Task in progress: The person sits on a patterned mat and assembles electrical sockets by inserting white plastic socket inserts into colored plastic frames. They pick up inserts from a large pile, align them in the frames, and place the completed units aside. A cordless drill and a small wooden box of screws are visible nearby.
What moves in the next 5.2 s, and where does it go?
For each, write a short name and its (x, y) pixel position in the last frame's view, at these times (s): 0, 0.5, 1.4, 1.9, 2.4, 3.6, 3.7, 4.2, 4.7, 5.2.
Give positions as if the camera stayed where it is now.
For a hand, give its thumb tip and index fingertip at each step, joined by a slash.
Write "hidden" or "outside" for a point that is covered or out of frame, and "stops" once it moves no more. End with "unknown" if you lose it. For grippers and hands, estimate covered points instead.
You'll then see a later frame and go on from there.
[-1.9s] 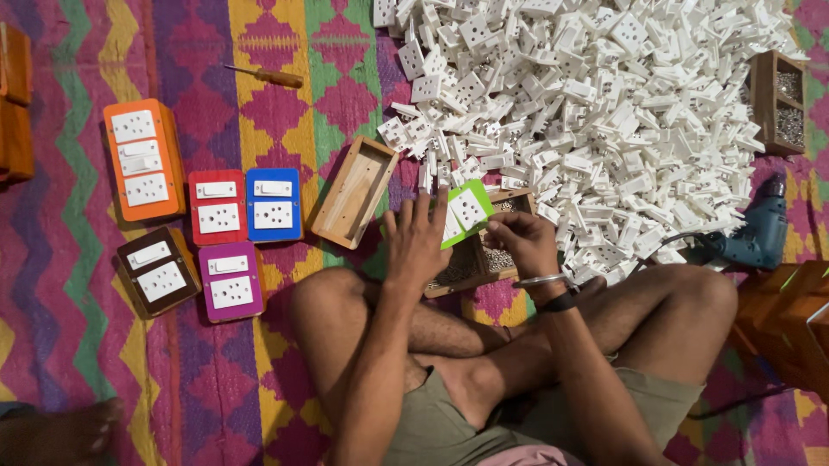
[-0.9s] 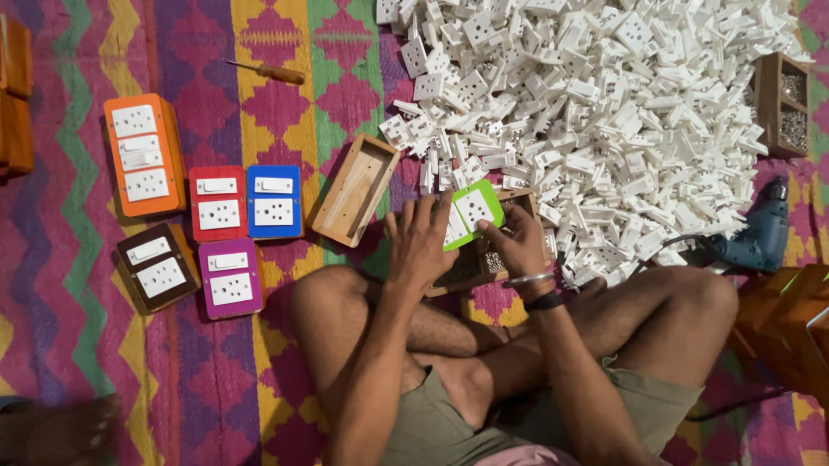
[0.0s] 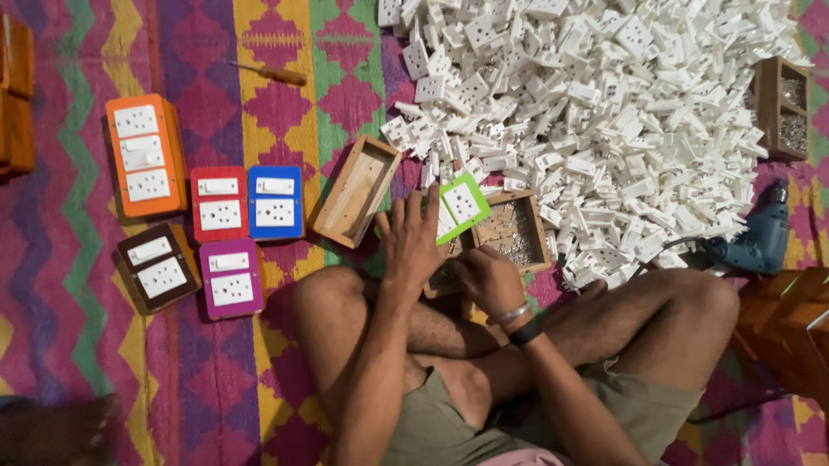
green faceplate with white sockets: (446, 215) (447, 214) (459, 225) (459, 228) (477, 230) (453, 227) (453, 229) (460, 231) (457, 233) (458, 239)
left hand: (443, 241)/(432, 186) (444, 235)/(435, 182) (445, 253)/(452, 193) (451, 258)/(452, 197) (474, 263)/(494, 225) (442, 221)/(447, 192) (447, 218)/(462, 197) (456, 224)/(457, 195) (445, 221)/(469, 209) (443, 224)/(477, 220)
right hand: (457, 265)/(461, 260) (454, 271)/(447, 260) (483, 205)/(481, 203) (476, 206)/(477, 200) (513, 201)/(507, 199) (499, 244)/(500, 236) (502, 231)/(499, 222) (497, 206)/(492, 207) (488, 203)/(490, 202) (484, 208)/(485, 205)

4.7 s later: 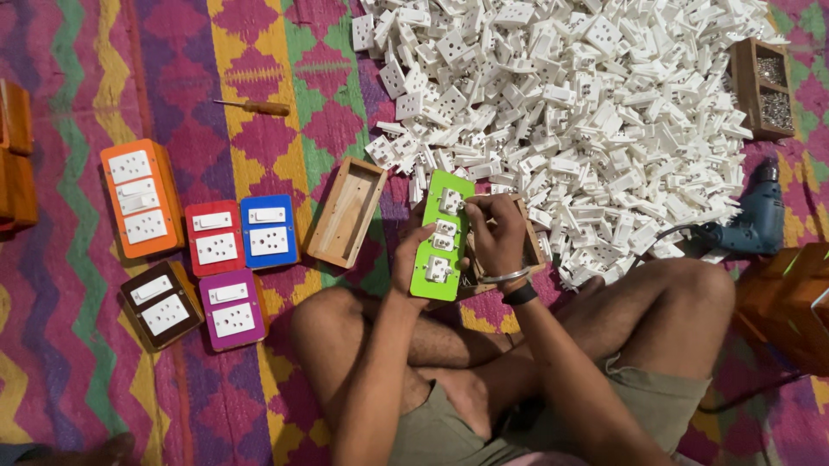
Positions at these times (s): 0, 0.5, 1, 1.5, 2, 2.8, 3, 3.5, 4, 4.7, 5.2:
green faceplate with white sockets: (443, 236) (445, 241) (446, 243) (446, 240) (447, 243) (441, 237) (438, 236) (442, 237) (454, 237) (457, 242) (458, 245)
left hand: (431, 225)/(454, 212) (427, 228)/(460, 221) (428, 229)/(460, 220) (430, 227)/(456, 219) (434, 231)/(457, 221) (423, 225)/(453, 213) (423, 226)/(451, 209) (429, 225)/(457, 217) (447, 230)/(447, 208) (462, 234)/(459, 207) (467, 237)/(464, 212)
right hand: (470, 205)/(472, 203) (468, 209)/(469, 207) (470, 213)/(472, 209) (472, 215)/(472, 207) (471, 218)/(477, 210) (478, 246)/(465, 229) (465, 252)/(461, 225) (485, 254)/(473, 249) (488, 255)/(483, 254) (497, 227)/(497, 223) (481, 212)/(480, 208)

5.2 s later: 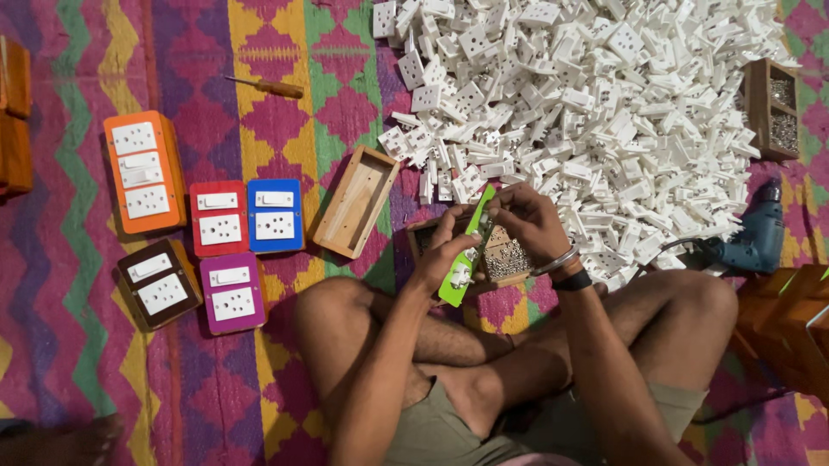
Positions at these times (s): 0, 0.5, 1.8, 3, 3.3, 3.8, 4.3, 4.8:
green faceplate with white sockets: (468, 245) (468, 245) (470, 255) (176, 83) (147, 115) (157, 119) (167, 124) (176, 128)
rectangular wooden socket box: (355, 202) (355, 202) (355, 202) (185, 100) (158, 126) hidden hidden hidden
left hand: (478, 238)/(476, 212) (473, 237)/(475, 212) (483, 250)/(479, 214) (233, 111)/(162, 67) (191, 137)/(124, 93) (460, 130)/(440, 76) (588, 258)/(576, 207) (595, 298)/(578, 263)
right hand: (494, 213)/(492, 209) (491, 215)/(492, 208) (492, 214)/(510, 207) (508, 254)/(508, 251) (504, 260)/(506, 256) (697, 290)/(719, 276) outside outside

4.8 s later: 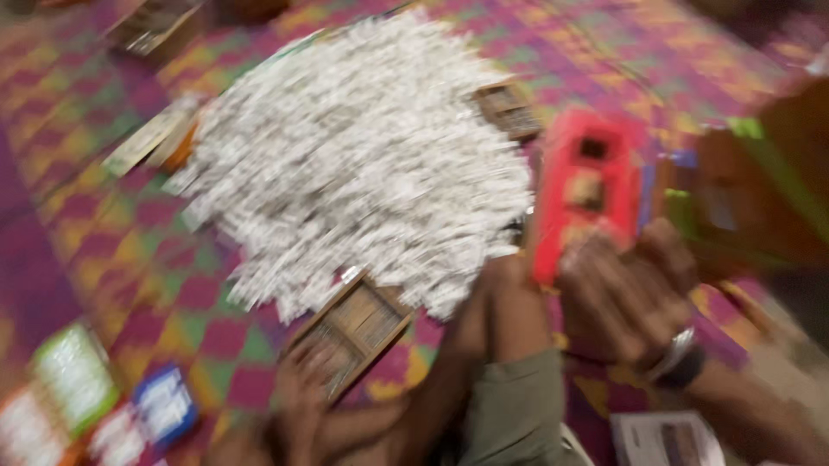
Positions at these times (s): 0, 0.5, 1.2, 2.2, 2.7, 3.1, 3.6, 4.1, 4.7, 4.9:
red plastic faceplate: (586, 194) (220, 375) (228, 365) (218, 369) (217, 365) (212, 370) (227, 359) (300, 315) (287, 317) (300, 312)
rectangular wooden socket box: (583, 205) (225, 377) (232, 365) (227, 368) (221, 366) (218, 369) stops
white socket insert: hidden hidden hidden hidden hidden hidden hidden hidden (332, 242) (289, 338)
left hand: (361, 343)/(360, 317) (206, 370)/(211, 364) (249, 375)/(202, 362) (237, 382)/(204, 370) (243, 375)/(215, 368) (238, 371)/(218, 372) (248, 377)/(226, 366) (255, 332)/(278, 307) (237, 343)/(262, 313) (254, 336)/(279, 310)
right hand: (582, 269)/(571, 263) (312, 459)/(277, 445) (275, 405)/(262, 364) (259, 412)/(239, 364) (265, 404)/(248, 366) (262, 403)/(242, 364) (299, 339)/(286, 334) (340, 265)/(339, 262) (333, 257)/(330, 230) (296, 336)/(298, 323)

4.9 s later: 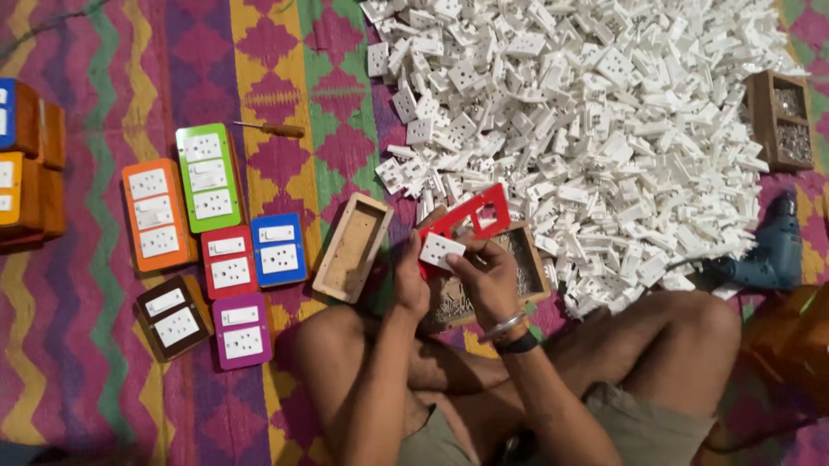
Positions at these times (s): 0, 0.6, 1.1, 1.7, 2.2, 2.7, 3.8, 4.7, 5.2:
red plastic faceplate: (462, 230) (464, 235) (483, 246) (456, 227) (455, 224) (451, 225) (439, 213) (460, 224) (461, 218)
white socket insert: (442, 251) (444, 255) (448, 256) (427, 243) (429, 239) (429, 239) (415, 230) (432, 237) (436, 236)
left hand: (411, 230)/(438, 214) (406, 228)/(440, 210) (427, 229)/(455, 218) (403, 224)/(426, 204) (408, 221)/(431, 203) (411, 221)/(434, 203) (392, 215)/(418, 196) (418, 225)/(441, 201) (425, 220)/(449, 200)
right hand: (452, 255)/(457, 241) (460, 257)/(457, 248) (450, 251)/(449, 235) (453, 295)/(448, 289) (459, 270)/(461, 273) (443, 255)/(443, 251) (443, 287)/(443, 283) (451, 241)/(447, 231) (447, 226)/(443, 221)

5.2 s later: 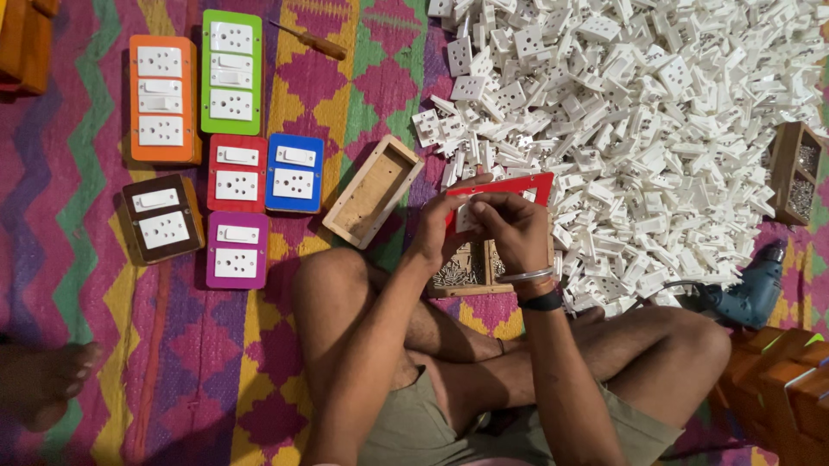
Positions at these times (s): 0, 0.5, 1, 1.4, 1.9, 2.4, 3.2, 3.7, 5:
red plastic faceplate: (497, 201) (500, 203) (530, 200) (550, 205) (494, 164) (495, 168) (494, 172) (501, 179) (492, 169)
white socket insert: (466, 214) (471, 217) (493, 210) (511, 216) (469, 191) (469, 191) (471, 194) (475, 201) (470, 191)
left hand: (462, 194)/(488, 180) (466, 198)/(488, 186) (471, 207)/(461, 167) (493, 225)/(522, 219) (451, 196)/(454, 181) (453, 195)/(459, 181) (457, 196)/(458, 180) (464, 202)/(467, 190) (457, 193)/(456, 180)
right hand: (480, 206)/(476, 200) (479, 207)/(492, 220) (549, 201)/(540, 212) (568, 195)/(555, 202) (524, 235)/(529, 244) (498, 266)/(491, 259) (506, 251)/(508, 248) (492, 214)/(485, 215) (483, 204)/(491, 201)

